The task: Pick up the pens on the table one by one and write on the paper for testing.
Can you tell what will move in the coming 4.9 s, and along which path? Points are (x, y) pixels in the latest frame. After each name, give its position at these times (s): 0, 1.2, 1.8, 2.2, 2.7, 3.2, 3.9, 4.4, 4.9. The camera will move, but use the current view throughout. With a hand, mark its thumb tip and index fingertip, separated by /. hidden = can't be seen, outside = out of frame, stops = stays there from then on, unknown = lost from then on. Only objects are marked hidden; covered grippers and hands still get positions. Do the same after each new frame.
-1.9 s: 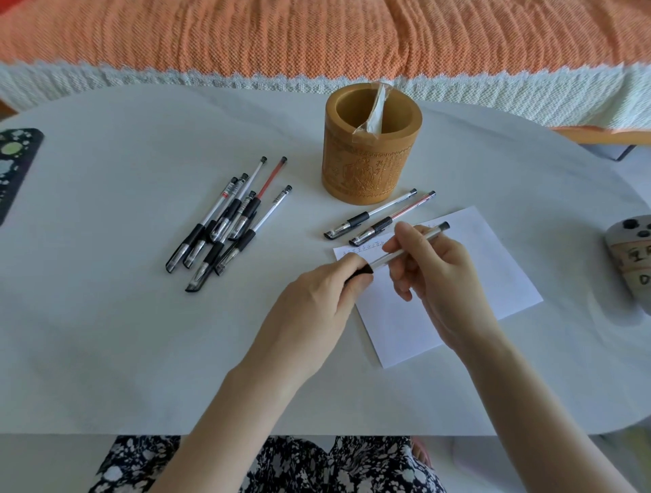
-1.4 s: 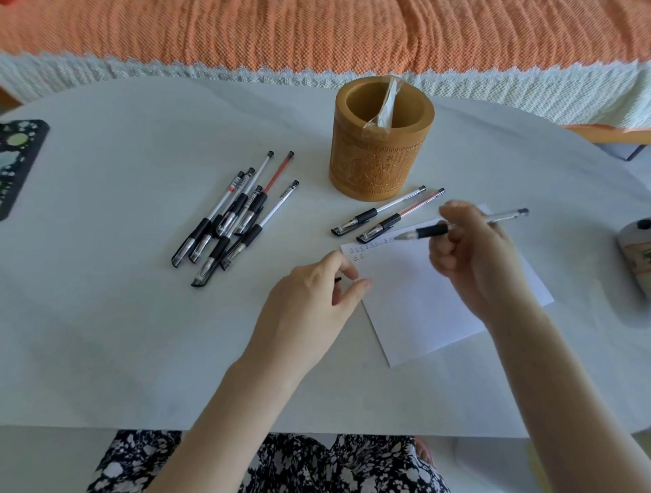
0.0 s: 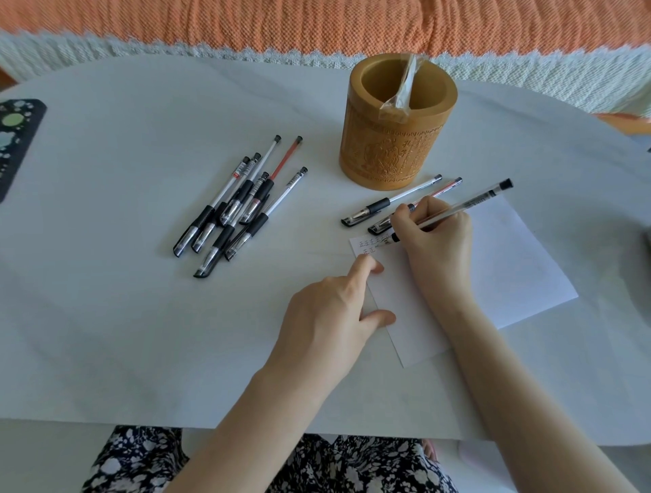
clear gel pen with black grip: (446, 215) (447, 215) (446, 215) (446, 214) (445, 214) (449, 214) (477, 219) (451, 228) (432, 220)
left hand: (397, 304)/(381, 264) (400, 303)/(383, 260) (399, 303)/(382, 262) (397, 304)/(381, 264) (397, 303)/(381, 263) (399, 302)/(383, 263) (383, 273)/(370, 190) (395, 283)/(397, 220) (389, 255)/(394, 265)
right hand: (400, 211)/(422, 236) (404, 213)/(420, 235) (400, 211)/(419, 236) (401, 218)/(423, 237) (401, 216)/(423, 237) (405, 219)/(425, 235) (428, 203)/(431, 234) (397, 212)/(403, 255) (400, 237)/(386, 251)

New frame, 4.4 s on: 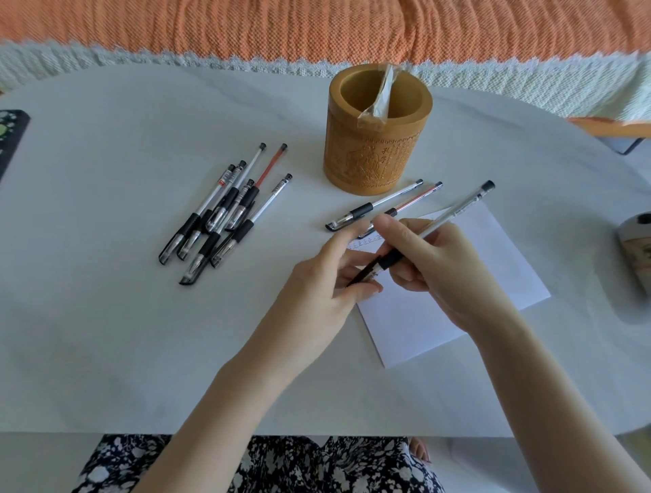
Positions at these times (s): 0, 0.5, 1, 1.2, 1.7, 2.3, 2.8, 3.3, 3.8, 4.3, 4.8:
clear gel pen with black grip: (427, 232) (408, 224) (398, 208) (388, 207) stops
clear gel pen with black grip: (252, 221) (252, 221) (252, 221) (252, 220) (269, 221) (421, 234) (419, 233) (469, 210) (443, 222) (444, 219) (438, 225)
left hand: (376, 286)/(377, 225) (369, 259)/(374, 268) (262, 225)/(267, 206) (241, 224)/(249, 207) (259, 222)/(263, 213) (385, 255)/(387, 258) (386, 246)/(388, 266) (395, 295)/(381, 260) (396, 312)/(392, 261) (395, 319)/(393, 265) (398, 319)/(393, 266)
right hand: (376, 217)/(383, 258) (379, 241)/(368, 255) (381, 194)/(384, 228) (384, 180)/(386, 222) (401, 196)/(385, 231) (426, 211)/(406, 226) (386, 231)/(402, 244) (440, 204)/(425, 179) (372, 211)/(404, 245) (388, 201)/(402, 234) (390, 223)/(409, 247)

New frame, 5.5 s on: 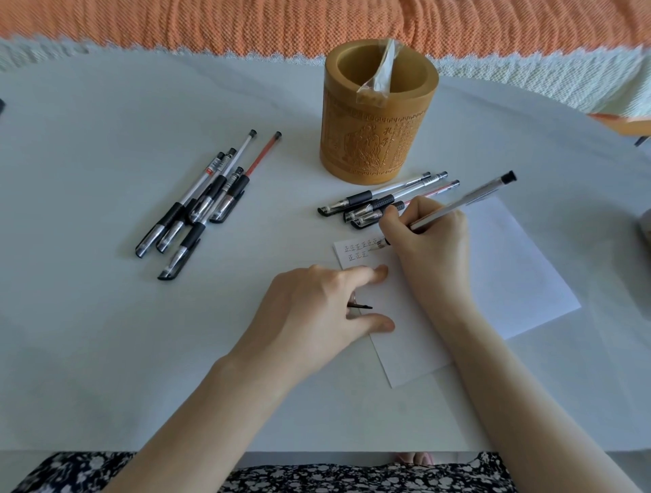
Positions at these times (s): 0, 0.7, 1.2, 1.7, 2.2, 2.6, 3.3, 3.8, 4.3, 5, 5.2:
clear gel pen with black grip: (442, 212) (444, 211) (444, 211) (446, 211) (442, 211) (442, 211) (447, 210) (468, 209) (477, 216) (428, 219) (415, 221)
left hand: (403, 317)/(397, 259) (405, 317)/(398, 258) (405, 316)/(398, 257) (404, 317)/(398, 257) (404, 317)/(397, 258) (406, 318)/(400, 257) (406, 314)/(397, 255) (405, 318)/(398, 258) (362, 268)/(376, 228) (364, 246)/(365, 262) (362, 245)/(350, 276)
right hand: (389, 212)/(413, 236) (391, 213)/(416, 237) (392, 219)/(419, 238) (393, 215)/(417, 237) (389, 221)/(414, 240) (389, 219)/(415, 239) (393, 223)/(421, 237) (408, 212)/(428, 235) (423, 197)/(418, 228) (380, 220)/(389, 231) (378, 222)/(370, 230)

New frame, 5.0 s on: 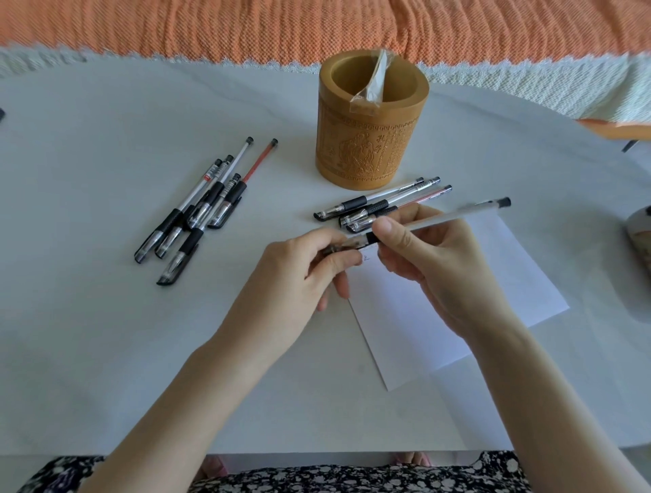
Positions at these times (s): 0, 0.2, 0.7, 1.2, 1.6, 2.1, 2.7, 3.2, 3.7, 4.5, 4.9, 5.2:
clear gel pen with black grip: (419, 225) (408, 226) (390, 209) (381, 192) stops
red gel pen with black grip: (243, 182) (243, 182) (243, 182) (243, 182) (254, 190) (290, 171) (362, 225) (376, 220) (389, 220) (455, 214) (447, 217) (443, 217)
left hand: (359, 250)/(361, 266) (357, 249)/(346, 279) (366, 241)/(342, 255) (244, 222)/(252, 206) (235, 221)/(250, 198) (271, 216)/(269, 183) (334, 257)/(350, 249) (353, 241)/(361, 268) (379, 230)/(377, 257) (389, 311)/(390, 259) stops
right hand: (374, 225)/(383, 236) (372, 227)/(365, 235) (376, 209)/(364, 232) (411, 200)/(395, 216) (403, 212)/(383, 201) (384, 189)/(363, 205) (346, 216)/(347, 223) (357, 216)/(356, 226) (375, 205)/(378, 225) (385, 202)/(409, 242) (393, 217)/(411, 242) (390, 219)/(411, 241)

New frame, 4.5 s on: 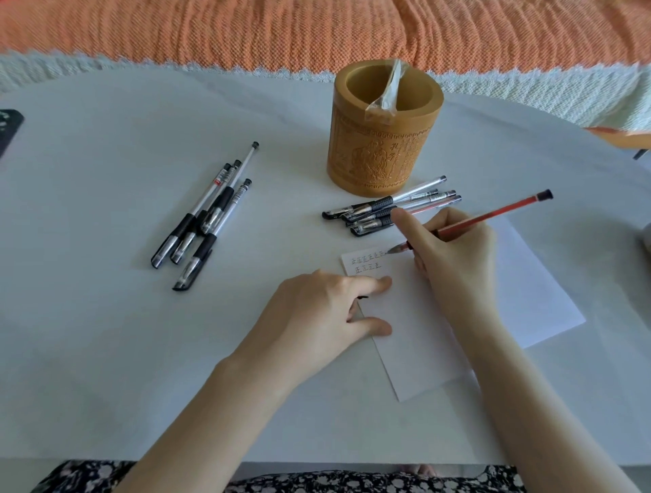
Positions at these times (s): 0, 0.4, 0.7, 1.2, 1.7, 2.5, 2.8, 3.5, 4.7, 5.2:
red gel pen with black grip: (469, 222) (459, 225) stops
right hand: (398, 209)/(421, 249) (404, 224)/(423, 249) (402, 226)/(424, 249) (401, 226)/(419, 249) (404, 225)/(423, 251) (403, 233)/(421, 250) (404, 230)/(426, 250) (403, 225)/(425, 250) (403, 232)/(425, 250) (406, 235)/(426, 250)

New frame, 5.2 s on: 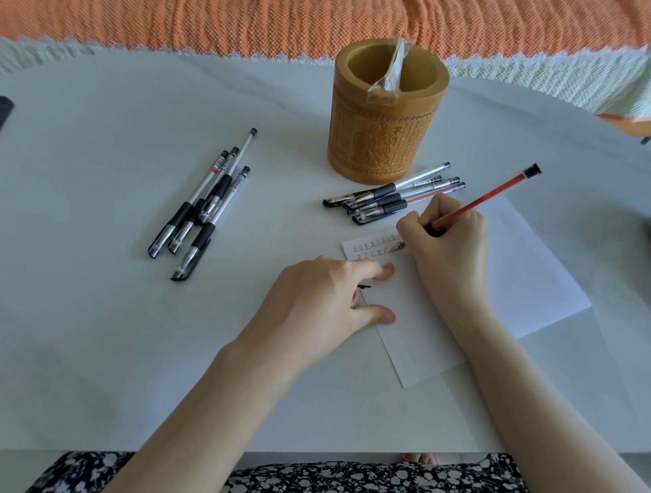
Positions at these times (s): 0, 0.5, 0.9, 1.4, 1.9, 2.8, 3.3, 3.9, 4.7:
red gel pen with black grip: (464, 208) (493, 205) (491, 206) (447, 221) (420, 209) (422, 200) (398, 226) (398, 226) hidden
clear gel pen with black grip: (211, 223) (211, 223) (211, 223) (211, 223) (211, 223) (211, 223) (227, 193) (295, 225) (390, 221)
left hand: (404, 306)/(403, 257) (405, 308)/(401, 264) (371, 265)/(390, 233) (385, 265)/(396, 222) (376, 238)/(369, 269) (301, 203)/(297, 216) (235, 226)/(240, 208) (296, 221)/(298, 205) (367, 233)/(371, 253)
right hand: (410, 223)/(429, 238) (424, 183)/(450, 228) (438, 185)/(431, 221) (391, 206)/(393, 244) (392, 224)/(371, 230) (396, 195)/(406, 197) (422, 210)/(417, 181) (398, 202)/(379, 207) (421, 179)/(397, 199)

